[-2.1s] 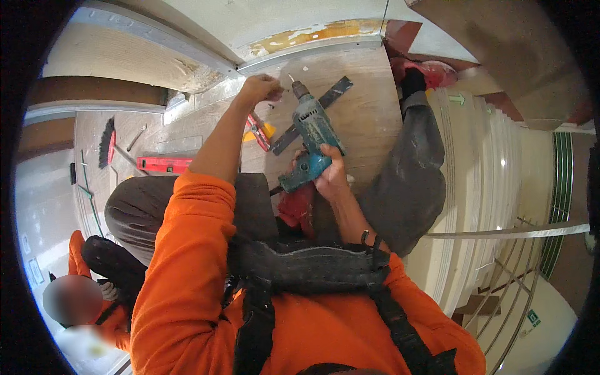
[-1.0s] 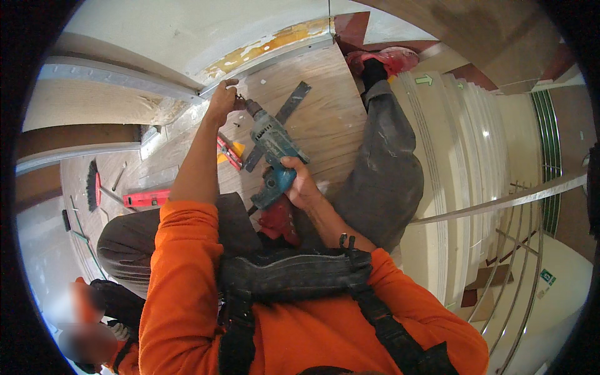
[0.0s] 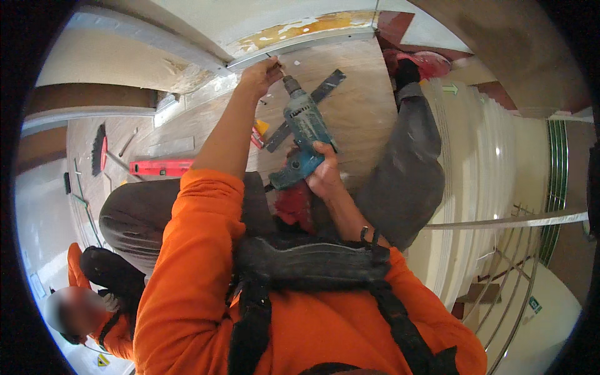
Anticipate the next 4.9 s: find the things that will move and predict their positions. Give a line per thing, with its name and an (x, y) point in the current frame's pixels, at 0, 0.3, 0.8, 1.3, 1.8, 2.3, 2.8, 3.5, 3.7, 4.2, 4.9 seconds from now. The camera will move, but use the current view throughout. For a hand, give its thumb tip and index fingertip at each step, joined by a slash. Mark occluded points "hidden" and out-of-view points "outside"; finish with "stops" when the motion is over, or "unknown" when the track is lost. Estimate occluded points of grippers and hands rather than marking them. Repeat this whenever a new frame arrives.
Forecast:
teal and grey electric drill: (307, 128) (308, 128) (308, 133) (319, 141) (324, 151) (304, 90) (311, 103) (310, 114) (313, 116) (314, 117) (310, 110)
left hand: (275, 58)/(275, 60) (275, 55)/(275, 58) (275, 71)/(272, 70) (359, 81)/(355, 51) (373, 73)/(364, 43) (371, 79)/(364, 45) (375, 82)/(368, 52) (373, 91)/(372, 59) (369, 92)/(375, 62) (374, 96)/(381, 75) (371, 91)/(367, 78)
right hand: (316, 143)/(301, 137) (318, 142)/(302, 137) (316, 149)/(300, 144) (324, 144)/(307, 140) (322, 144)/(303, 140) (322, 144)/(305, 140) (329, 147)/(309, 146) (329, 144)/(311, 141) (333, 143)/(310, 143) (334, 143)/(311, 142) (326, 140)/(307, 140)

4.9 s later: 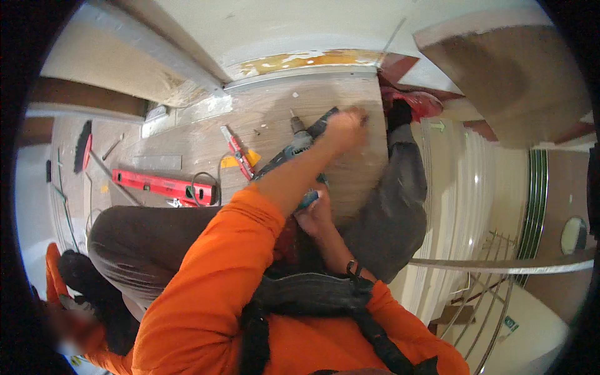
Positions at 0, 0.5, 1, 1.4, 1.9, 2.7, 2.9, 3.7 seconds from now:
teal and grey electric drill: (302, 145) (302, 166) (307, 178) (304, 181) stops
long black screw: hidden hidden (345, 122) (345, 135) stops
left hand: (362, 129)/(360, 115) (305, 103)/(302, 96) (344, 131)/(337, 120) (341, 144)/(334, 132) (339, 142)/(334, 131) stops

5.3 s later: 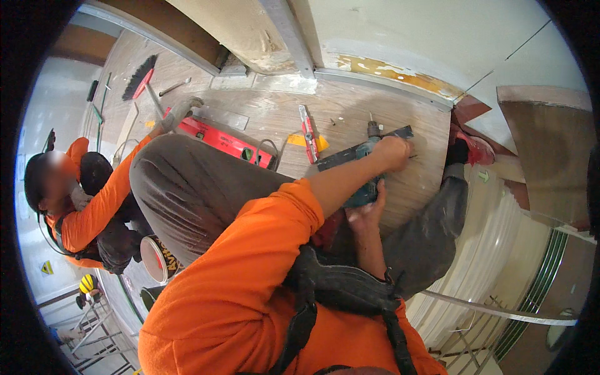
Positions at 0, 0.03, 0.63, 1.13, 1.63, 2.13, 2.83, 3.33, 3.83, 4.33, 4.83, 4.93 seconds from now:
teal and grey electric drill: (366, 189) (365, 190) (372, 167) (371, 166) (369, 169) (369, 165) (399, 169) (399, 169) (402, 168) (397, 171) (365, 164) (362, 162)
long black screw: (412, 157) (413, 156) (339, 69) (339, 66) hidden hidden (387, 90) (386, 94) (392, 90) (395, 94) (370, 91) (370, 91)
left hand: (401, 158)/(401, 152) (401, 158)/(401, 152) (349, 73)/(346, 75) (344, 76)/(340, 76) (376, 113)/(372, 106) (355, 101)/(354, 103) (390, 94)/(390, 96) (391, 97)/(393, 101) (397, 95)/(396, 97) (394, 100)/(395, 104) (370, 96)/(372, 101) (371, 97)/(371, 103)
right hand: (384, 181)/(366, 171) (384, 181)/(366, 171) (384, 180)/(361, 172) (383, 181)/(361, 174) (380, 180)/(359, 173) (378, 180)/(358, 168) (406, 187)/(387, 172) (407, 190)/(390, 174) (408, 188)/(391, 173) (407, 190)/(387, 174) (371, 179)/(355, 167) (368, 178)/(350, 166)

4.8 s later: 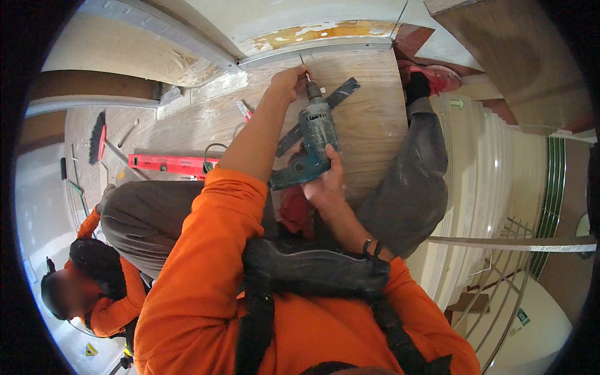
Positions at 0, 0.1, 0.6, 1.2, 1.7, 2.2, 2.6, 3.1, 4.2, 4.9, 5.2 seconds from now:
teal and grey electric drill: (318, 133) (313, 132) (308, 131) (309, 138) (306, 136) (310, 136) (313, 135) (315, 135) (306, 132) (298, 131) (288, 132)
left hand: (304, 65)/(308, 69) (305, 66)/(308, 71) (300, 65)/(304, 68) (324, 104)/(311, 113) (322, 103)/(312, 108) (323, 103)/(314, 107) (326, 101)/(318, 107) (327, 101)/(318, 107) (321, 105)/(303, 117) (308, 103)/(293, 109) (305, 111)/(286, 112)
right hand: (329, 145)/(309, 140) (325, 146)/(303, 141) (321, 147)/(299, 140) (326, 143)/(302, 132) (325, 144)/(299, 134) (323, 145)/(299, 135) (326, 144)/(302, 134) (327, 142)/(303, 133) (311, 143)/(293, 132) (312, 136)/(289, 130) (296, 142)/(274, 135)

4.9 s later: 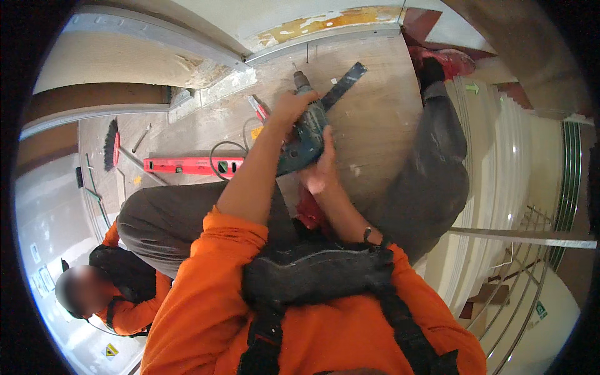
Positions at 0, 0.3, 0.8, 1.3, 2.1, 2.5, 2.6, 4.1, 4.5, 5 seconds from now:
right hand: (325, 129)/(301, 124) (309, 136)/(287, 131) (313, 136)/(289, 130) (319, 132)/(297, 126) (320, 130)/(300, 122) (319, 129)/(300, 120) (319, 128)/(300, 120) (325, 123)/(303, 116) (318, 125)/(298, 117) (317, 123)/(299, 115)

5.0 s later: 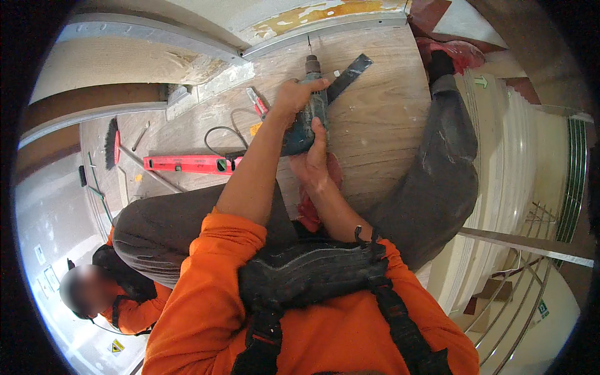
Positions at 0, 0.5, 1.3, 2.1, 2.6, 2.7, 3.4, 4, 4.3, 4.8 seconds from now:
teal and grey electric drill: (310, 110) (310, 104) (315, 99) (310, 98) (312, 96) (309, 95) (312, 96) (316, 91) (316, 100) (340, 117)
left hand: (326, 83)/(307, 93) (320, 77)/(309, 91) (324, 73)/(310, 86) (321, 68)/(313, 83) (322, 64)/(312, 80) (321, 64)/(311, 80) (323, 66)/(311, 83) (299, 55)/(293, 73) (194, 34)/(173, 46) (191, 27)/(182, 37)
right hand: (318, 119)/(300, 110) (316, 113)/(299, 104) (318, 111)/(301, 105) (316, 106)/(302, 102) (316, 103)/(303, 99) (316, 103)/(302, 98) (317, 105)/(303, 99) (323, 104)/(303, 101) (325, 114)/(304, 112) (361, 132)/(334, 129)

